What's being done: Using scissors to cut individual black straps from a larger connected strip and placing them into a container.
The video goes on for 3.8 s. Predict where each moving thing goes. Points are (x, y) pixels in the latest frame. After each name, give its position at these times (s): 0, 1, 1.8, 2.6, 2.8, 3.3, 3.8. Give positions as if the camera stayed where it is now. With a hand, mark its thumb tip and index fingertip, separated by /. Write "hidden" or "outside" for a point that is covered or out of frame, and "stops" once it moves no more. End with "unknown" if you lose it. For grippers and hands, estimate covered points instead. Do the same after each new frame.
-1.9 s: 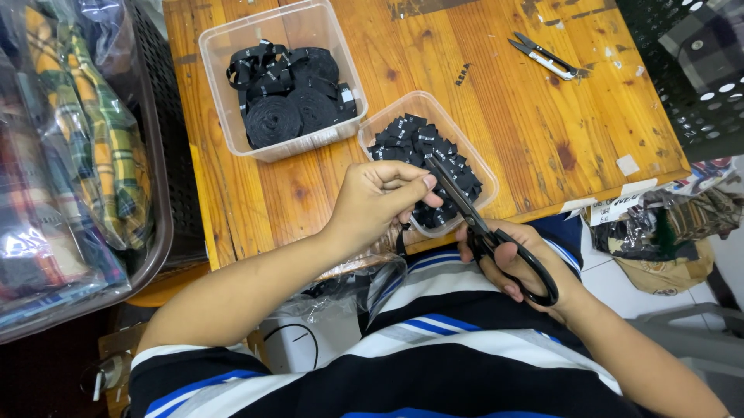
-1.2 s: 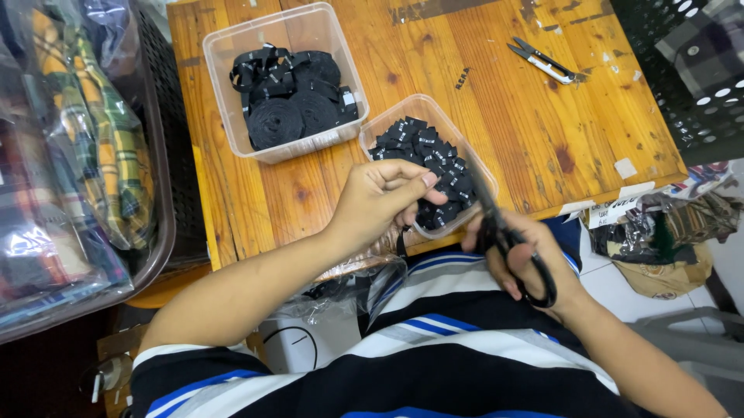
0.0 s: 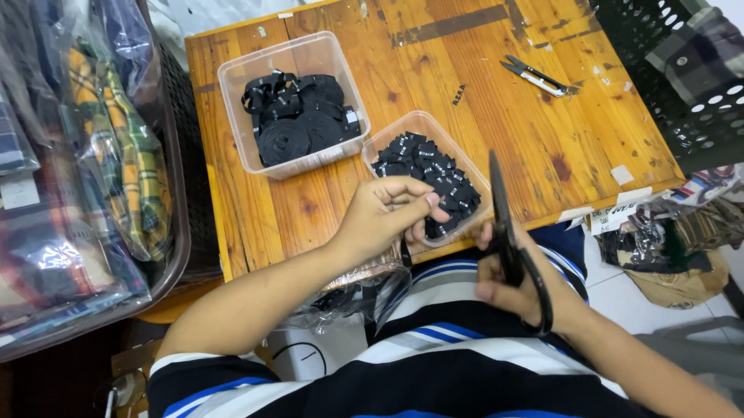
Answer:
large black scissors: (506, 235) (492, 242) stops
long black label strip: (439, 202) (434, 183) (435, 192) stops
right hand: (475, 279)/(482, 232) (580, 298)/(475, 242) (573, 289)/(470, 241) (550, 263)/(466, 233) (509, 248)/(465, 234) (499, 252)/(465, 233) (496, 260)/(467, 238)

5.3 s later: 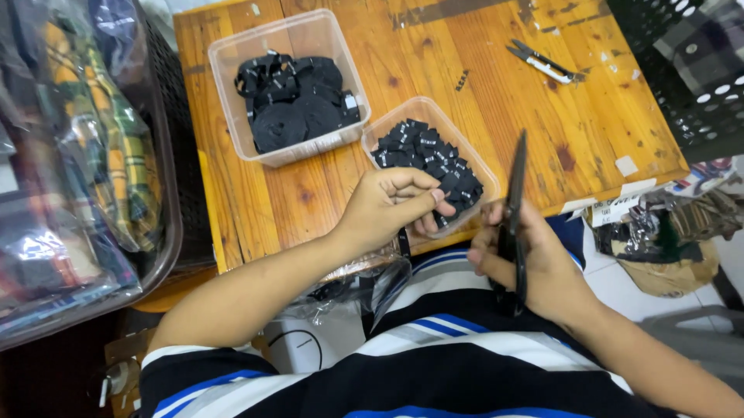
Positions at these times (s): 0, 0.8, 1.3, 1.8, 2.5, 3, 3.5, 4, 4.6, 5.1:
large black scissors: (511, 225) (507, 225) (498, 222) (491, 228) (488, 228) (489, 228) (487, 228) (487, 229) (531, 191) (503, 172)
long black label strip: (443, 194) (430, 173) (431, 164) (434, 164) (438, 173) (437, 172) (436, 173) (437, 174) (447, 190) (453, 202)
left hand: (440, 195)/(448, 193) (425, 178)/(433, 170) (428, 170)/(426, 156) (428, 169)/(426, 156) (437, 180)/(437, 167) (436, 179)/(436, 167) (436, 180)/(436, 168) (437, 181)/(436, 169) (445, 193)/(445, 178) (449, 208)/(448, 193)
right hand: (475, 255)/(494, 222) (531, 262)/(487, 218) (528, 249)/(476, 212) (529, 259)/(467, 221) (514, 246)/(464, 217) (517, 239)/(466, 222) (515, 241)/(469, 220) (515, 247)/(469, 223) (524, 221)/(490, 200) (459, 203)/(469, 185)

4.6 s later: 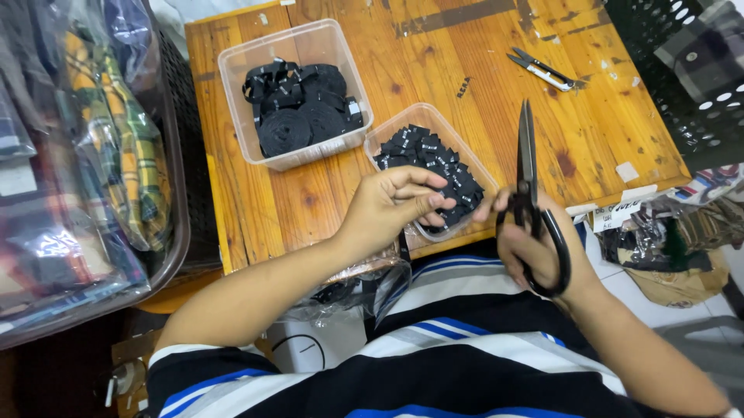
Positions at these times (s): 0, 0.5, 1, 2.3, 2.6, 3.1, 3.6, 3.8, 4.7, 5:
large black scissors: (527, 195) (500, 177) (578, 170) (562, 172) (550, 191) (551, 183) (538, 257) (509, 256) (494, 244) (490, 237)
long black label strip: (446, 194) (452, 206) (475, 206) (471, 219) (472, 219) (469, 212) (446, 192) (443, 185) (436, 173) (440, 180)
left hand: (444, 197)/(445, 183) (447, 211)/(447, 198) (444, 219)/(460, 215) (448, 243)/(467, 215) (462, 235)/(467, 229) (456, 228)/(462, 225) (441, 198)/(446, 193) (439, 193)/(443, 186) (432, 179)/(437, 170) (435, 187)/(440, 177)
right hand: (519, 225)/(488, 205) (457, 207)/(467, 190) (506, 183)/(527, 172) (487, 197)/(517, 179) (473, 216)/(507, 189) (479, 208)/(509, 187) (491, 295)/(497, 246) (498, 308)/(502, 228) (546, 299)/(469, 235) (553, 281)/(462, 227)

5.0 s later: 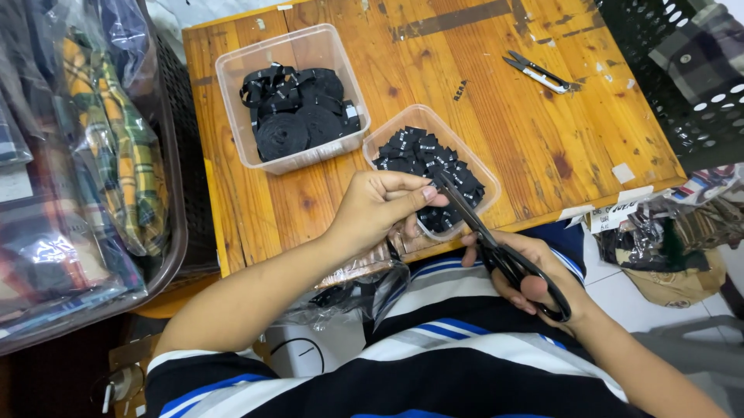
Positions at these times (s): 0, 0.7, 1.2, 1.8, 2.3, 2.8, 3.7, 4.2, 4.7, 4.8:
large black scissors: (487, 240) (486, 237) (485, 235) (485, 237) (484, 238) (483, 238) (504, 183) (507, 244) (499, 244) (514, 234)
long black label strip: (437, 183) (439, 187) (439, 188) (439, 189) (439, 190) (437, 191) (451, 213) (445, 205) (439, 188) (436, 182)
left hand: (432, 190)/(437, 181) (435, 195)/(442, 185) (436, 195)/(443, 186) (436, 195)/(443, 185) (436, 195)/(443, 187) (435, 195)/(442, 186) (450, 222)/(449, 216) (441, 210)/(448, 208) (434, 193)/(440, 187) (433, 189)/(438, 182)
right hand: (549, 284)/(459, 231) (550, 271)/(460, 241) (522, 251)/(460, 238) (493, 248)/(463, 235) (491, 247)/(463, 236) (490, 252)/(467, 243) (459, 205)/(477, 189) (479, 294)/(477, 239) (488, 298)/(482, 228) (514, 295)/(489, 223)

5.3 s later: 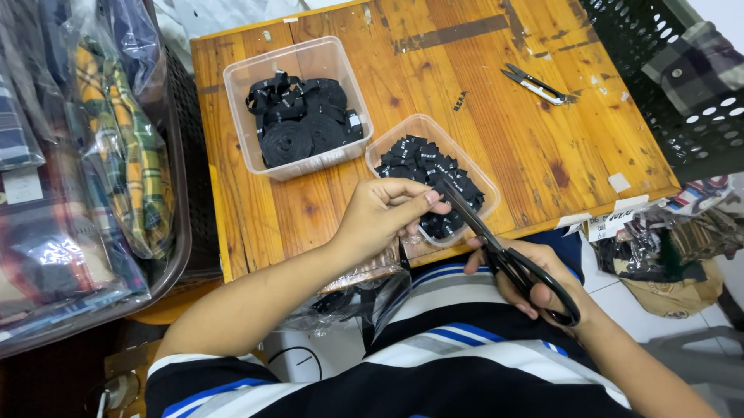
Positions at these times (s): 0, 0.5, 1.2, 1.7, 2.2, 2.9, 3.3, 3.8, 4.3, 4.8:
large black scissors: (491, 244) (486, 241) (483, 238) (484, 240) (485, 242) (514, 226) (500, 203) (520, 248) (522, 248) (498, 247)
long black label strip: (438, 189) (440, 196) (440, 196) (441, 197) (441, 197) (446, 207) (455, 220) (450, 216) (441, 192) (438, 181)
left hand: (436, 195)/(442, 191) (438, 204)/(445, 202) (438, 201)/(445, 202) (438, 203)/(445, 203) (439, 203)/(445, 205) (443, 205)/(449, 207) (453, 223)/(458, 226) (449, 221)/(456, 215) (434, 200)/(443, 187) (428, 193)/(435, 162)
right hand: (551, 293)/(470, 243) (555, 279)/(461, 239) (551, 273)/(459, 236) (497, 257)/(462, 239) (490, 267)/(460, 241) (496, 243)/(485, 221) (458, 225)/(485, 214) (477, 291)/(497, 240) (546, 299)/(496, 234) (530, 272)/(466, 237)

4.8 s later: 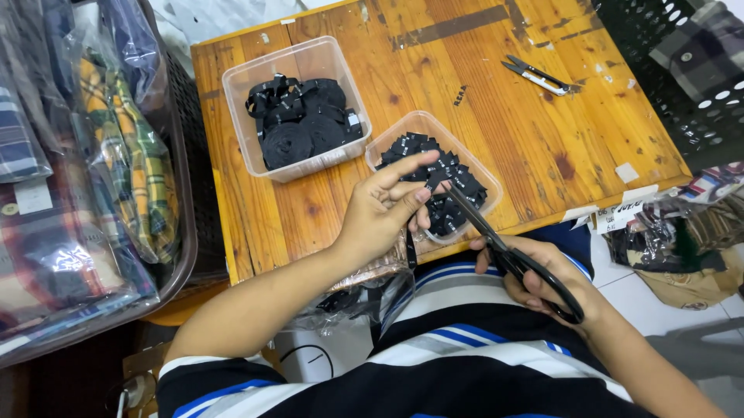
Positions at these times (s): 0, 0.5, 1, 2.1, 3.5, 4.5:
large black scissors: (498, 244) (496, 243) (493, 243) (486, 244) (484, 242) (537, 215)
long black label strip: (437, 179) (438, 188) (440, 193) (439, 198) (435, 198) (425, 214)
left hand: (427, 191)/(433, 159) (433, 195)/(445, 173) (435, 207)/(447, 173) (442, 210)/(449, 192) (443, 208)/(448, 189) (419, 186)/(430, 160)
right hand: (529, 269)/(467, 234) (528, 270)/(465, 232) (525, 267)/(465, 236) (514, 264)/(465, 239) (508, 258)/(458, 242) (537, 235)/(501, 216)

